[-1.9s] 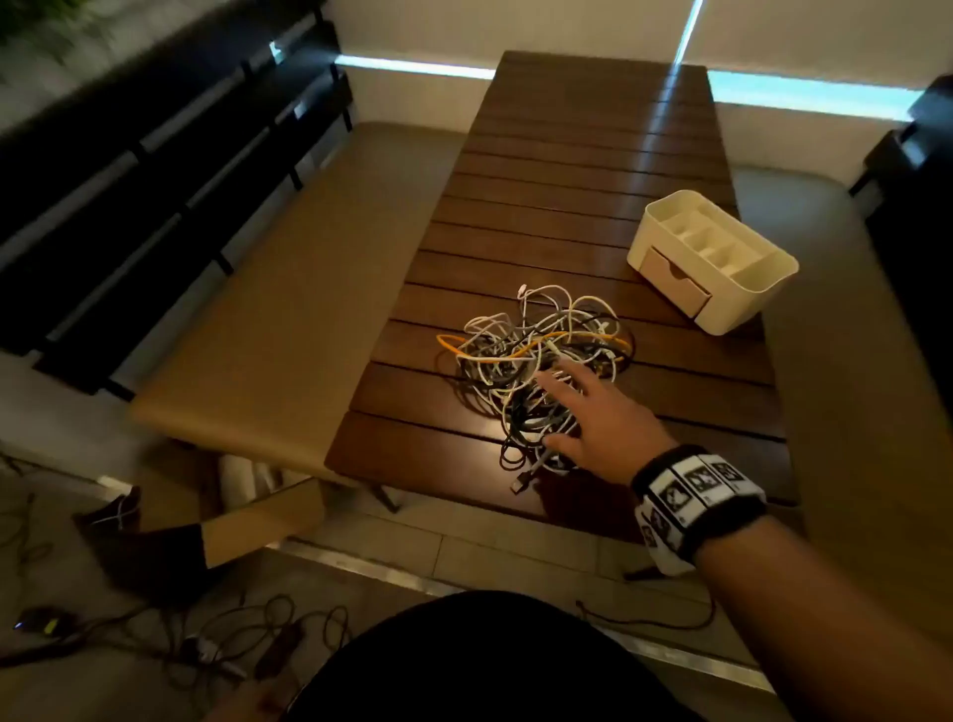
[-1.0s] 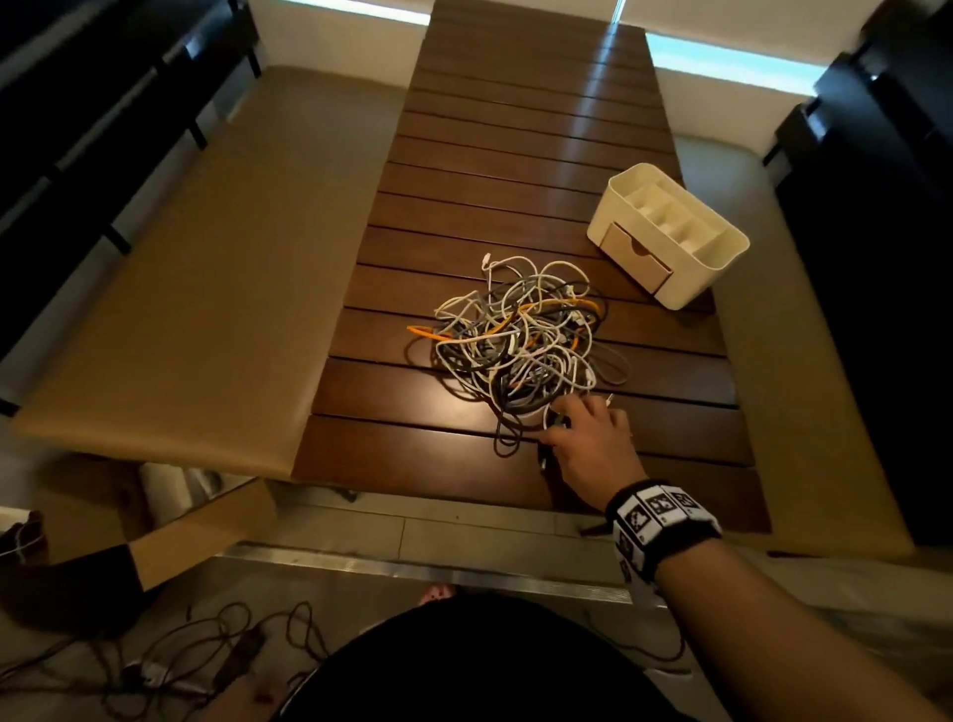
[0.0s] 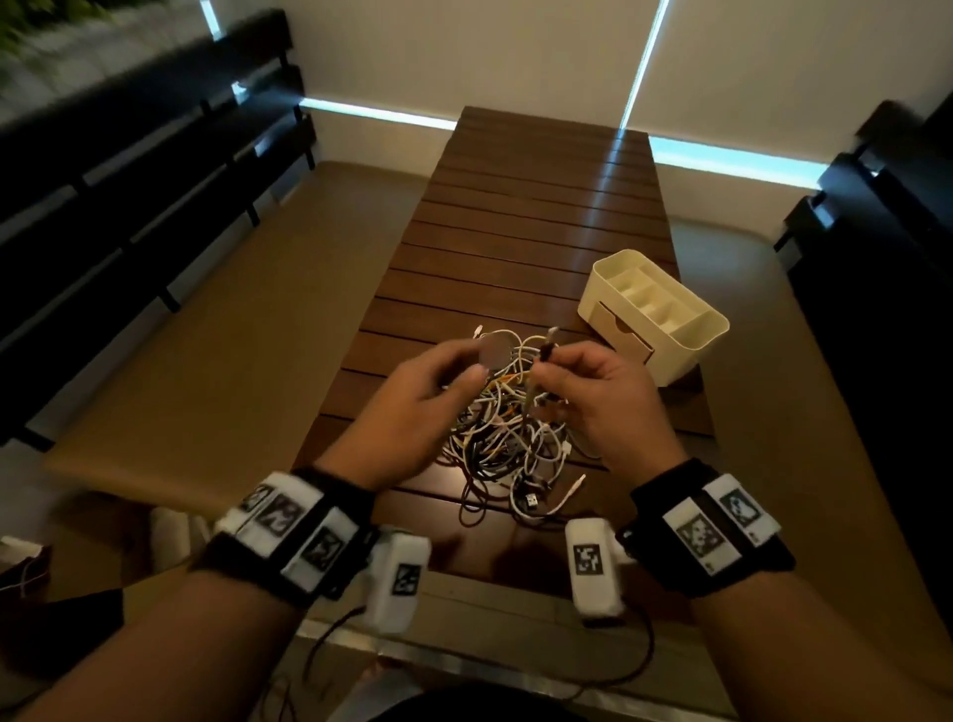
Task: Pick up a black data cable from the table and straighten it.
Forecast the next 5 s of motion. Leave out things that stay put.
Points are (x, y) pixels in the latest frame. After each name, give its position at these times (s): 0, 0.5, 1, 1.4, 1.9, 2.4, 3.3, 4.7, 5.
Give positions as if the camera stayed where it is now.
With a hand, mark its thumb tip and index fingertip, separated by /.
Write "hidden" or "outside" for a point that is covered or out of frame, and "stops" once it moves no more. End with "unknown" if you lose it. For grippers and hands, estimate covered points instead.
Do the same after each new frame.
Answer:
dark grey data cable: (539, 372) (483, 354) (494, 303) (514, 312) (500, 316) (529, 329) (488, 317) (474, 302) (426, 231)
left hand: (487, 367)/(506, 347) (463, 301)/(495, 325) (480, 278)/(488, 310) (508, 297)/(506, 325) (445, 359)/(434, 380) (524, 319)/(513, 349) (473, 280)/(427, 168) (474, 294)/(465, 330) (375, 168)/(397, 218)
right hand: (540, 369)/(537, 364) (519, 377)/(525, 357) (550, 304)/(541, 307) (522, 329)/(508, 337) (574, 294)/(566, 300) (530, 352)/(520, 357) (545, 329)/(540, 328) (487, 313)/(475, 322) (522, 356)/(507, 370)

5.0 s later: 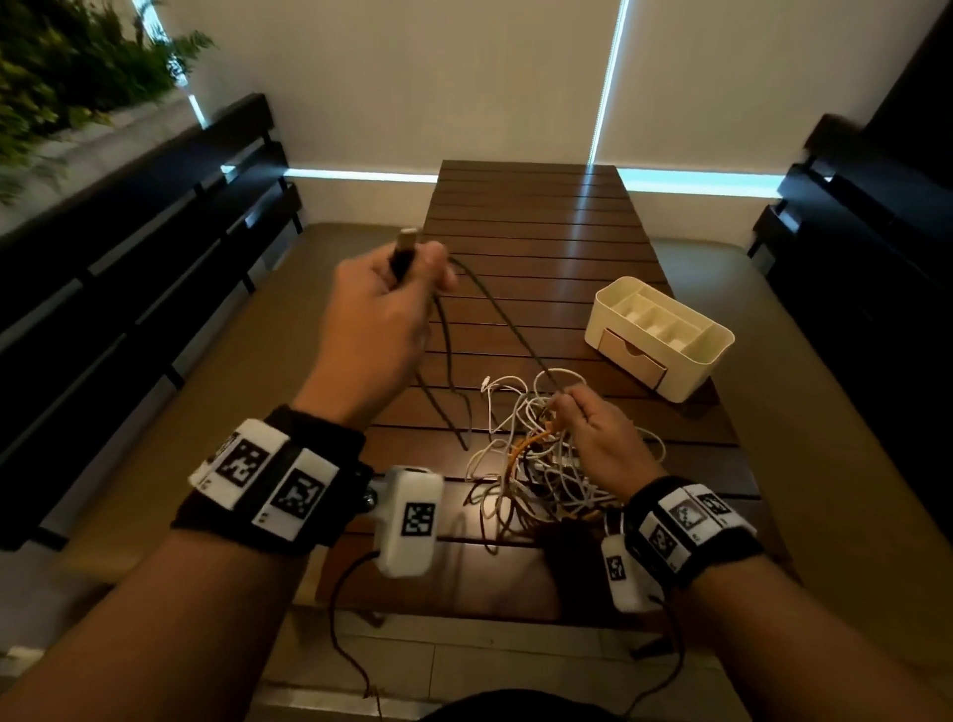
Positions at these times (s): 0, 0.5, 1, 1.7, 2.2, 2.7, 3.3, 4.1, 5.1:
dark grey data cable: (465, 290) (506, 380) (461, 364) (527, 394) (511, 397) (402, 526) (432, 510) (487, 510) (500, 530)
black data cable: hidden hidden hidden hidden hidden (629, 528) (629, 528) (629, 528) (681, 590)
left hand: (429, 245)/(452, 287) (486, 346)/(492, 298) (469, 286)/(482, 327) (534, 392)/(512, 425) (510, 417)/(513, 397) (453, 383)/(466, 397) (419, 390)/(427, 407) (466, 361)/(502, 408) (486, 375)/(523, 414)
right hand: (559, 393)/(545, 408) (534, 365)/(525, 363) (567, 389)/(551, 403) (547, 389)/(528, 386) (561, 453)/(550, 464) (511, 619)/(508, 622) (453, 574)/(447, 595) (485, 539)/(474, 531) (674, 559)/(704, 583)

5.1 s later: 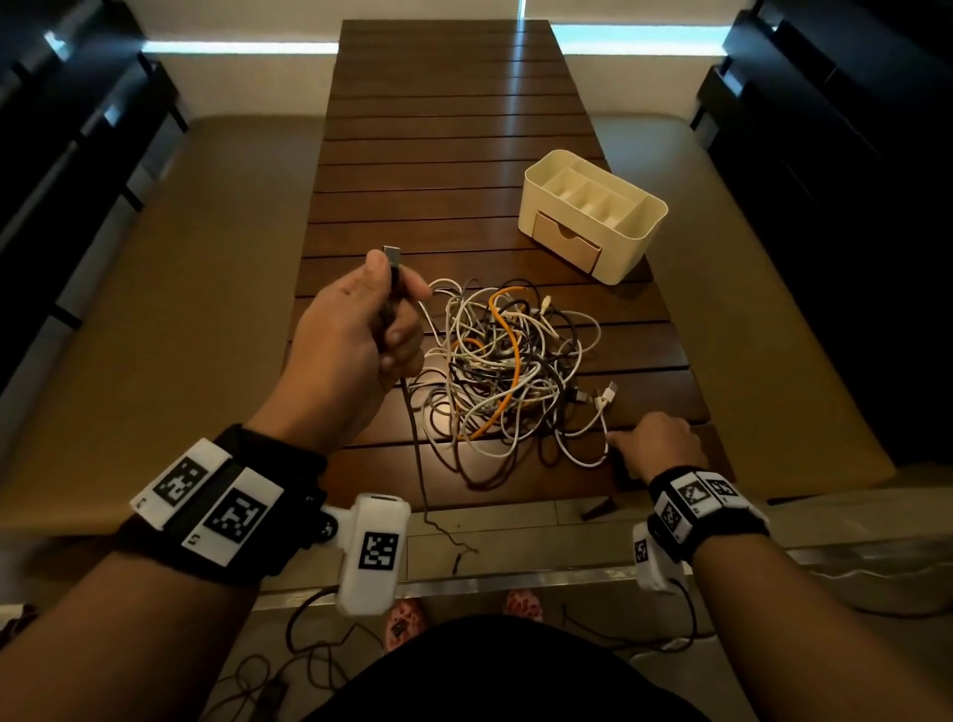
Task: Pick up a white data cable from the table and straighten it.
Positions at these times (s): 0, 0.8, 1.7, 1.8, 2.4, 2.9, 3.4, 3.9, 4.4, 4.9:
dark grey data cable: (412, 424) (398, 389) (409, 403) (412, 400) (403, 347) (396, 362) (359, 371) (331, 412) (349, 380) (315, 406)
black data cable: (614, 459) (573, 289) (435, 270) (438, 268) (433, 270) (436, 243) (435, 225) (412, 264) (430, 208) (401, 218)
left hand: (378, 256)/(425, 297) (351, 222)/(412, 262) (425, 245)/(453, 254) (438, 253)/(464, 254) (363, 177)/(402, 198) (437, 197)/(420, 216) (389, 206)/(378, 243) (387, 255)/(376, 281) (382, 173)/(377, 222) (355, 280)/(363, 292)
right hand: (607, 432)/(634, 449) (583, 239)/(597, 217) (447, 280)/(438, 255) (451, 274)/(439, 250) (456, 310)/(450, 325) (461, 231)/(449, 224) (478, 272)/(469, 275) (448, 263)/(451, 274) (453, 280)/(453, 309) (482, 209)/(473, 237)

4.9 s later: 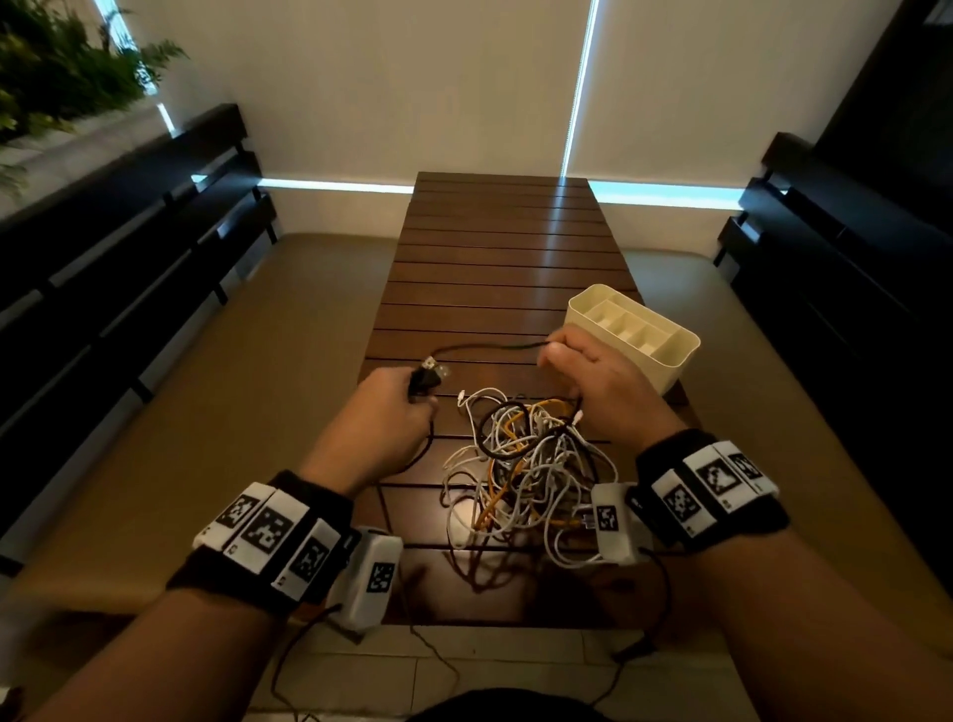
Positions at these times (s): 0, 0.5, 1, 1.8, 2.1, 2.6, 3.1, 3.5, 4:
dark grey data cable: (383, 503) (412, 485) (418, 460) (394, 656) (408, 490) (377, 500) (416, 657) (392, 494) (389, 485)
black data cable: (479, 347) (503, 367) (514, 334) (500, 372) (514, 351) (472, 345) (510, 389) (486, 355) (471, 348)
tangled pile of cables: (521, 469) (521, 469) (521, 469) (521, 469) (521, 469) (521, 469) (514, 502) (520, 468) (508, 491)
left hand: (432, 392)/(436, 403) (495, 350)/(511, 338) (461, 300)/(471, 322) (478, 366)/(491, 342) (482, 331)/(480, 348) (427, 351)/(438, 339) (486, 375)/(490, 386) (437, 337)/(450, 345) (429, 320)/(430, 343)
right hand: (547, 345)/(537, 366) (516, 369)/(503, 364) (535, 401)/(537, 414) (515, 378)/(505, 376) (522, 394)/(520, 404) (542, 362)/(525, 349) (520, 446)/(513, 409) (579, 405)/(574, 404) (509, 404)/(493, 352)

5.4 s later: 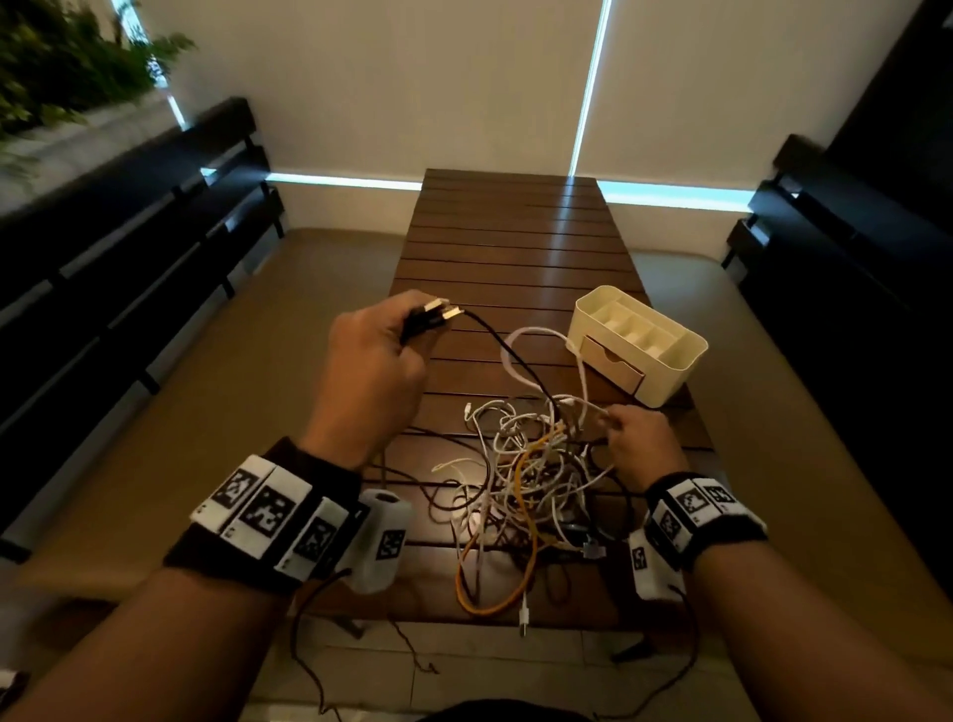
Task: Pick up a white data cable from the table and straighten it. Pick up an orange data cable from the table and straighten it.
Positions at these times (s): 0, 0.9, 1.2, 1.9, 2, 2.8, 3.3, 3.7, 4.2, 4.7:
dark grey data cable: (384, 469) (344, 526) (329, 528) (404, 578) (384, 585) (368, 587) (391, 593) (405, 585) (423, 553) (451, 519)
black data cable: (506, 350) (403, 410) (403, 574) (365, 597) (361, 601) (395, 600) (419, 665) (361, 613) (371, 595) (459, 386)
white data cable: hidden hidden hidden hidden hidden hidden hidden (535, 610) (516, 560) (550, 407)
left hand: (438, 316)/(460, 311) (406, 370)/(400, 383) (324, 375)/(345, 388) (392, 417)/(399, 448) (386, 414)/(393, 444) (382, 416)/(388, 446) (390, 415)/(397, 445) (419, 430)/(427, 458) (424, 405)/(441, 433) (459, 391)/(484, 411)
right hand: (608, 426)/(598, 427) (471, 442)/(468, 464) (485, 607)/(503, 626) (420, 574)/(427, 594) (450, 559)/(451, 559) (457, 585)/(451, 579) (464, 684)/(457, 679) (563, 618)/(542, 605) (519, 568)/(514, 559) (552, 374)/(549, 373)

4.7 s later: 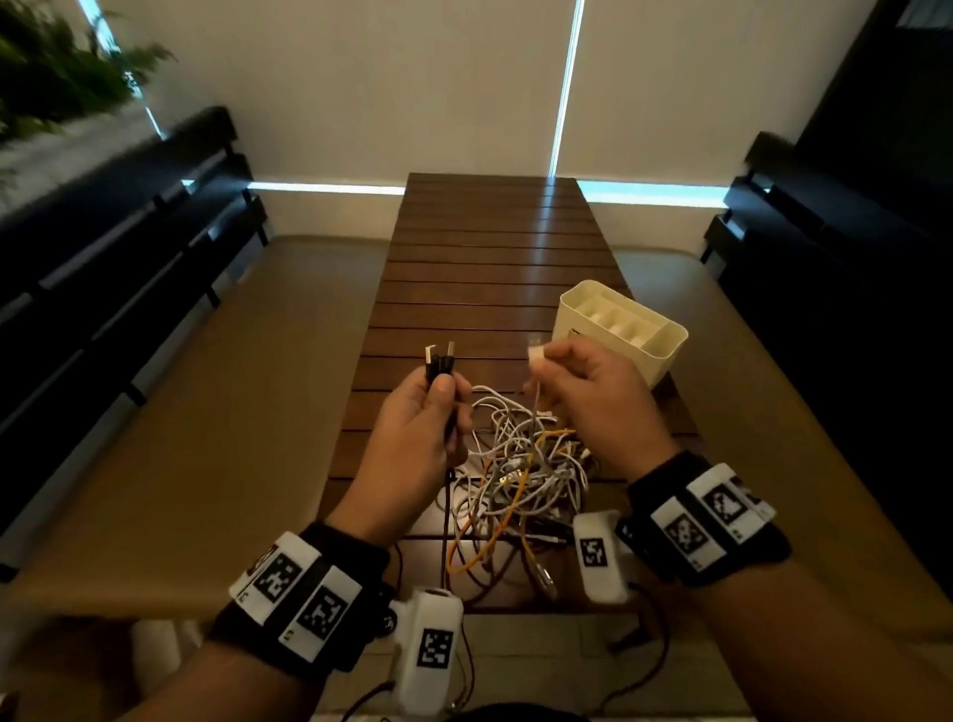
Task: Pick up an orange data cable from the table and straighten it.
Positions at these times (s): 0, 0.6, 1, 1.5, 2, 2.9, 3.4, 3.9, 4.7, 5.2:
dark grey data cable: (445, 499) (488, 375) (511, 377) (481, 452) (438, 514) (306, 501) (424, 368) (338, 524) (369, 480) (396, 501)
black data cable: (448, 372) (501, 370) (523, 376) (487, 460) (449, 367) (308, 360) (432, 361) (372, 409) (376, 321) (411, 361)
white data cable: (536, 390) (526, 396) (534, 396) (498, 435) (507, 351) (429, 347) (469, 365) (470, 385) (457, 358) (471, 387)
left hand: (448, 377)/(472, 395) (495, 380)/(526, 380) (525, 384)/(551, 386) (471, 338)/(503, 354) (496, 370)/(488, 386) (339, 350)/(346, 378) (465, 368)/(460, 394) (408, 410)/(399, 439) (409, 315)/(425, 331) (452, 363)/(455, 364)
right hand: (536, 359)/(533, 358) (523, 385)/(530, 367) (542, 384)/(530, 364) (499, 463)/(492, 473) (520, 338)/(511, 344) (524, 343)/(523, 353) (479, 361)/(475, 369) (539, 359)/(529, 374) (502, 400)/(492, 421) (494, 382)/(489, 391)

